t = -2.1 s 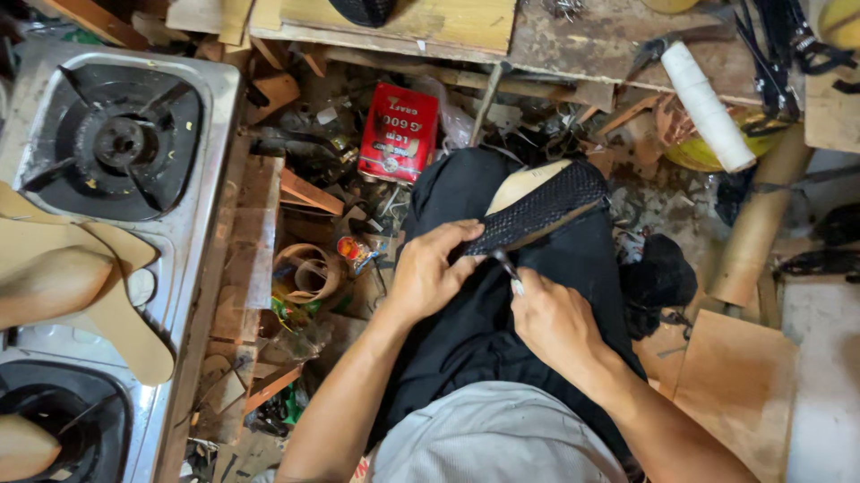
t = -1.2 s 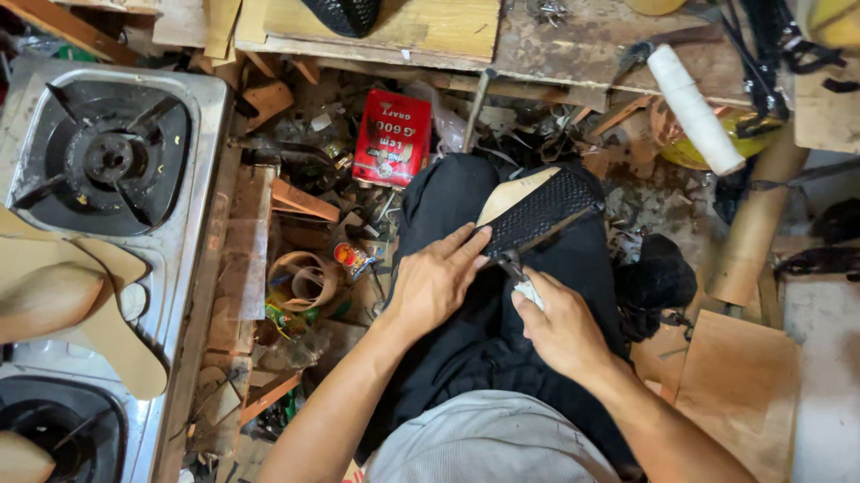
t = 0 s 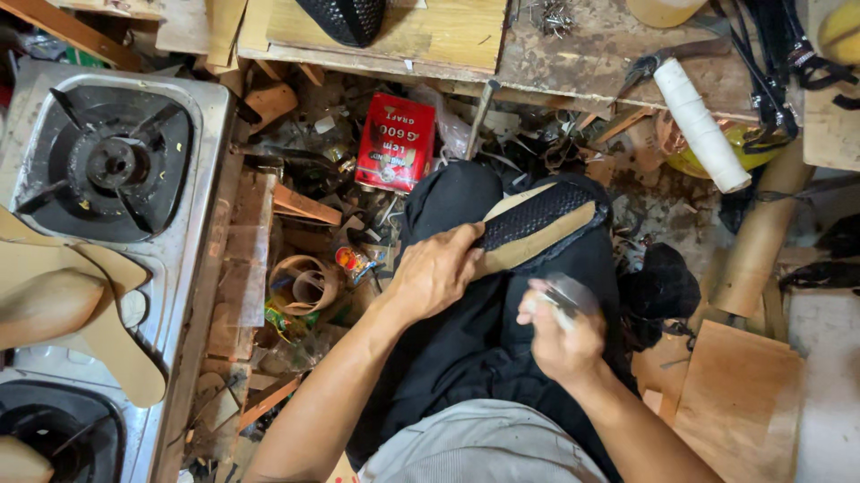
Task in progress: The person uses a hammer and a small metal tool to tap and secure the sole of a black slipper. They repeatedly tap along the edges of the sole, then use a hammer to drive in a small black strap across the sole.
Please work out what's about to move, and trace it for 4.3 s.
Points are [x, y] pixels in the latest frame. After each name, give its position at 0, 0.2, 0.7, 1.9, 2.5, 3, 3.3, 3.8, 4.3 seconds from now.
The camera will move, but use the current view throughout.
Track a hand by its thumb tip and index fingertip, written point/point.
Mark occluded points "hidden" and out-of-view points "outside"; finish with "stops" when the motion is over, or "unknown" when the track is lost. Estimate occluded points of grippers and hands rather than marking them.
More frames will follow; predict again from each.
black mesh slipper on wooden last: [535, 224] [533, 219] [507, 244] [451, 247] [466, 263] [469, 280] [512, 298] [566, 268] [572, 265]
metal pincers with white-wrapped handles: [560, 305] [531, 284] [624, 257] [630, 330] [545, 361] [573, 310] [591, 305] [608, 281] [632, 255]
left hand: [477, 254]/[477, 231] [473, 254]/[474, 226] [453, 271]/[459, 234] [393, 229]/[417, 220] [405, 244]/[430, 235] [457, 278]/[459, 213] [530, 286]/[513, 221] [572, 283]/[558, 209] [582, 280]/[571, 206]
right hand: [520, 284]/[520, 280] [516, 288]/[515, 287] [604, 260]/[603, 252] [590, 315]/[607, 311] [532, 337]/[549, 319] [567, 312]/[555, 312] [586, 325]/[571, 316] [625, 307]/[604, 263] [622, 278]/[620, 241]

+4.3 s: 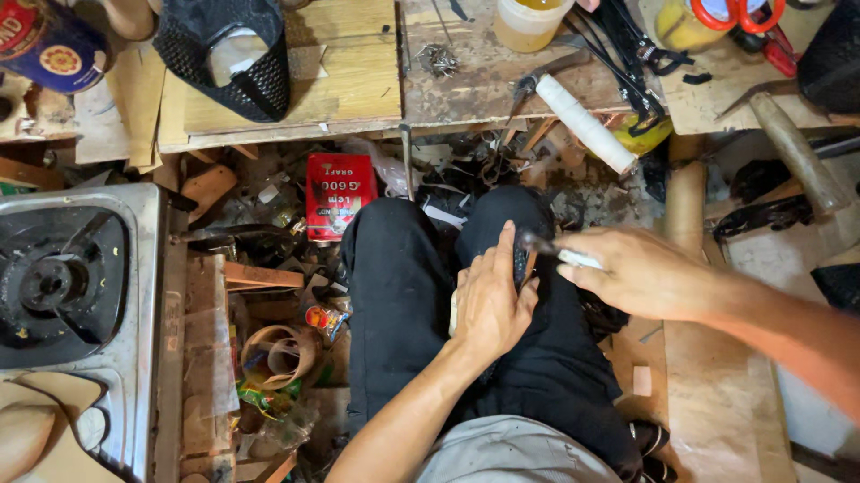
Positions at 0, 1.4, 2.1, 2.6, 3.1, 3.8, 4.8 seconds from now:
black mesh slipper on wooden last: [517, 275] [511, 289] [517, 304] [506, 306] [527, 298] [531, 292] [541, 283]
metal pincers with white-wrapped handles: [564, 254] [553, 268] [574, 279] [554, 276] [577, 276] stops
left hand: [531, 287]/[502, 222] [533, 274]/[503, 222] [535, 268]/[523, 228] [523, 249]/[524, 218] [556, 260]/[536, 218] [559, 250]/[543, 216] [566, 241]/[551, 209]
right hand: [562, 277]/[552, 243] [575, 282]/[545, 241] [577, 290]/[563, 275] [564, 294]/[554, 246] [612, 287]/[584, 244] [604, 283]/[585, 247] [601, 270]/[592, 229]

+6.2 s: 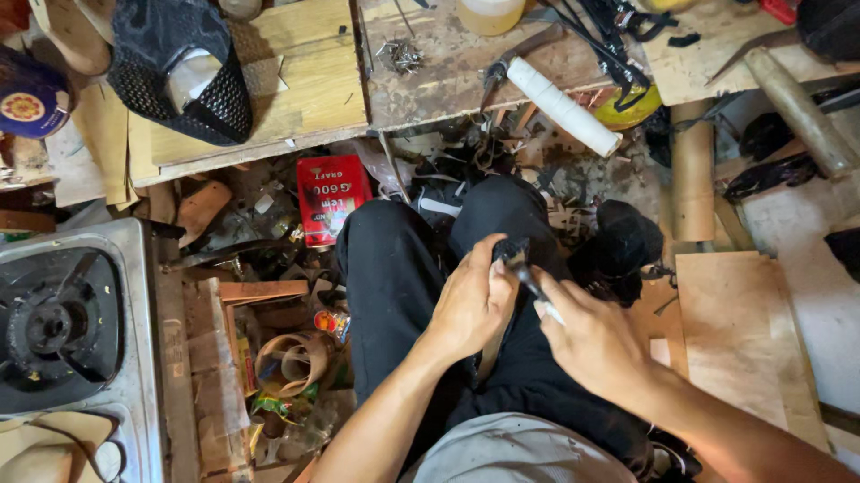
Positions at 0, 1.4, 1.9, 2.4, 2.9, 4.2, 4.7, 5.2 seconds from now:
black mesh slipper on wooden last: [497, 309] [471, 311] [469, 291] [461, 274] [464, 283] [464, 304] [453, 321] [446, 280]
metal pincers with white-wrapped handles: [542, 298] [524, 316] [541, 377] [541, 377] [541, 377] [541, 377] [541, 377] [521, 372]
hammer with white-wrapped handle: [554, 101] [554, 101] [544, 85] [653, 236] [531, 241] [538, 177] [536, 63] [559, 77]
left hand: [500, 266]/[500, 238] [450, 275]/[454, 245] [440, 206]/[473, 217] [424, 188]/[470, 203] [418, 191]/[475, 202] [436, 216]/[471, 211] [449, 242]/[449, 239] [441, 237]/[433, 208]
right hand: [542, 316]/[535, 270] [533, 339]/[522, 292] [539, 120]/[555, 69] [618, 216]/[638, 169] [503, 253]/[498, 226] [530, 214]/[545, 168] [546, 110]/[548, 69] [514, 390]/[506, 362]

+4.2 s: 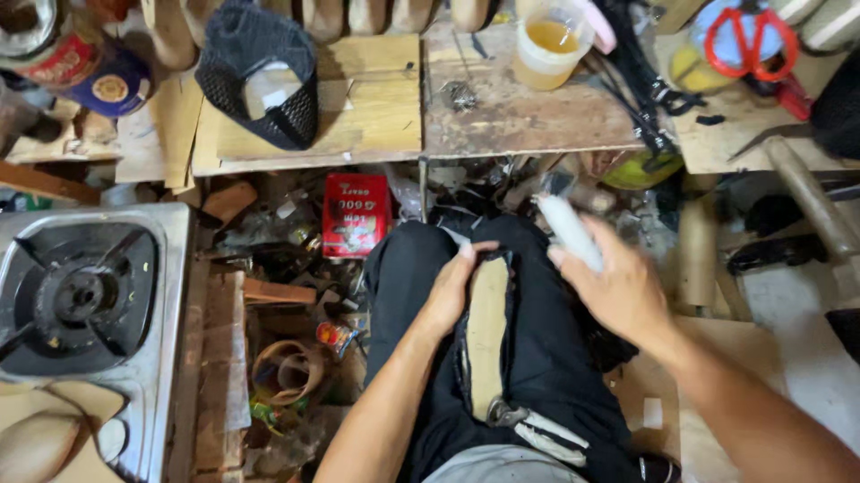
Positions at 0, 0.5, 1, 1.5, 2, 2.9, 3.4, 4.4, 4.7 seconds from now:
black mesh slipper on wooden last: [486, 335] [480, 349] [477, 309] [480, 279] [491, 292] [519, 316] [523, 327] [546, 358] [551, 358]
metal pincers with white-wrapped handles: [536, 429] [536, 429] [520, 413] [505, 420] [509, 431] [580, 357] [574, 344] [588, 359] [591, 340]
hammer with white-wrapped handle: [567, 225] [580, 125] [604, 141] stops
left hand: [472, 248]/[502, 247] [488, 273]/[484, 270] [479, 268]/[474, 240] [490, 257]/[475, 222] [504, 276]/[493, 240] [535, 325]/[522, 282] [538, 334]/[525, 290] [558, 370]/[553, 324] [567, 370]/[561, 326]
right hand: [564, 259]/[581, 219] [587, 167]/[594, 132] [524, 427]/[517, 398] [524, 437]/[518, 421] [527, 454]/[531, 436] [586, 399]/[566, 331] [578, 401]/[578, 379] [618, 410]/[595, 386] [624, 396]/[598, 346]

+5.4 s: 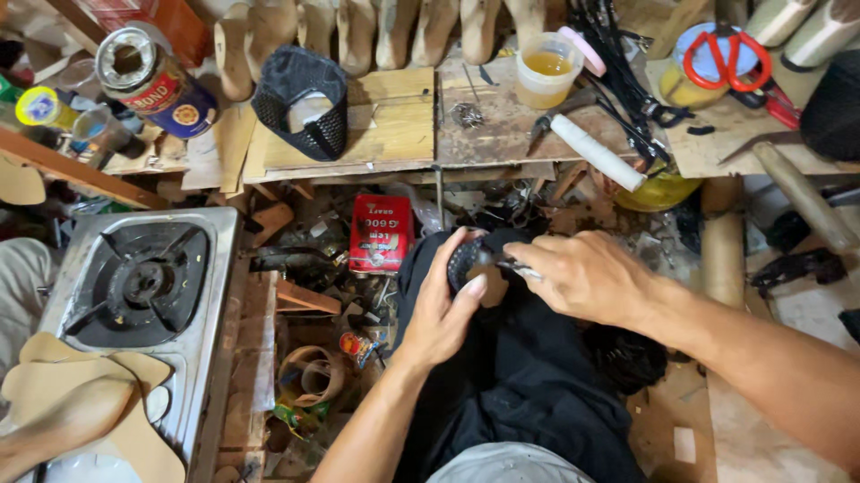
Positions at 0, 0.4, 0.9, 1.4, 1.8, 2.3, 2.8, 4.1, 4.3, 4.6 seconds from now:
black mesh slipper on wooden last: [476, 272] [464, 276] [478, 290] [472, 289] [474, 295] [482, 289] [484, 286] [471, 298] [477, 295] [476, 287]
metal pincers with white-wrapped handles: [524, 271] [494, 284] [528, 323] [505, 300] [523, 332] [534, 302] [506, 315] [505, 366] [527, 348] [524, 335]
left hand: [479, 273]/[469, 226] [445, 264]/[457, 237] [481, 300]/[472, 259] [466, 287]/[473, 251] [474, 296]/[472, 262] [492, 300]/[484, 256] [479, 287]/[482, 261] [463, 334]/[461, 292] [470, 335]/[469, 292] [472, 307]/[475, 267]
right hand: [529, 280]/[506, 247] [508, 297]/[491, 258] [528, 334]/[507, 318] [519, 314]/[500, 270] [518, 346]/[505, 333] [537, 317]/[516, 276] [508, 320]/[505, 280] [515, 379]/[491, 379] [524, 369]/[525, 381] [516, 344]/[501, 343]

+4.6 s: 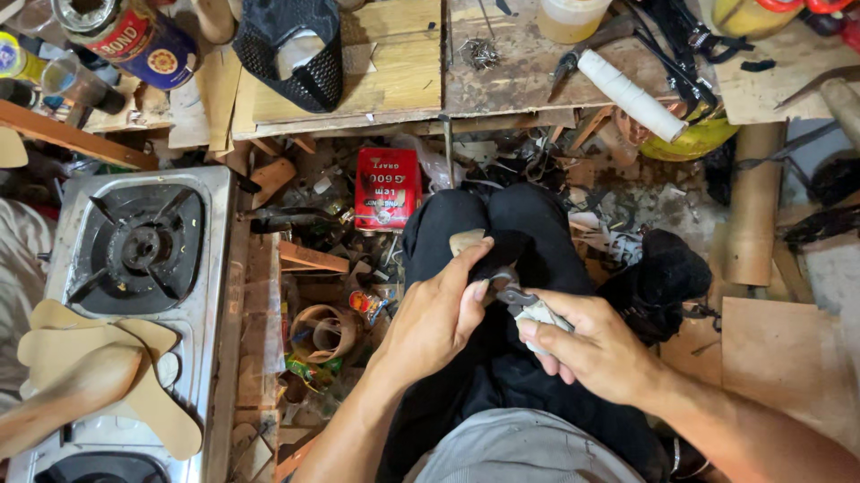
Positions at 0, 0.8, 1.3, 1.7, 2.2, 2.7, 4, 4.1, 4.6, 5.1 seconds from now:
black mesh slipper on wooden last: [484, 266] [482, 270] [485, 267] [490, 257] [485, 264] [473, 257] [500, 261] [499, 261] [504, 270] [503, 261]
metal pincers with white-wrapped handles: [535, 315] [523, 339] [544, 333] [517, 325] [500, 313] [482, 301] [507, 318] stops
hammer with white-wrapped handle: [622, 91] [622, 91] [622, 91] [622, 91] [622, 91] [622, 91] [689, 101] [750, 202] [571, 243] [575, 211]
left hand: [479, 288]/[483, 244] [460, 299]/[462, 258] [476, 319]/[476, 269] [473, 297]/[475, 250] [465, 293]/[465, 253] [439, 280]/[438, 242] [521, 185]/[527, 188] [515, 182]/[522, 185] [524, 188]/[530, 188] [500, 161]/[529, 188]
right hand: [526, 325]/[510, 322] [514, 344]/[504, 350] [532, 341]/[532, 359] [517, 331]/[513, 344] [501, 328]/[513, 331] [478, 323]/[483, 330] [660, 139]/[703, 99] [700, 203]/[721, 186] [559, 267]/[575, 241] [578, 234]/[585, 214]

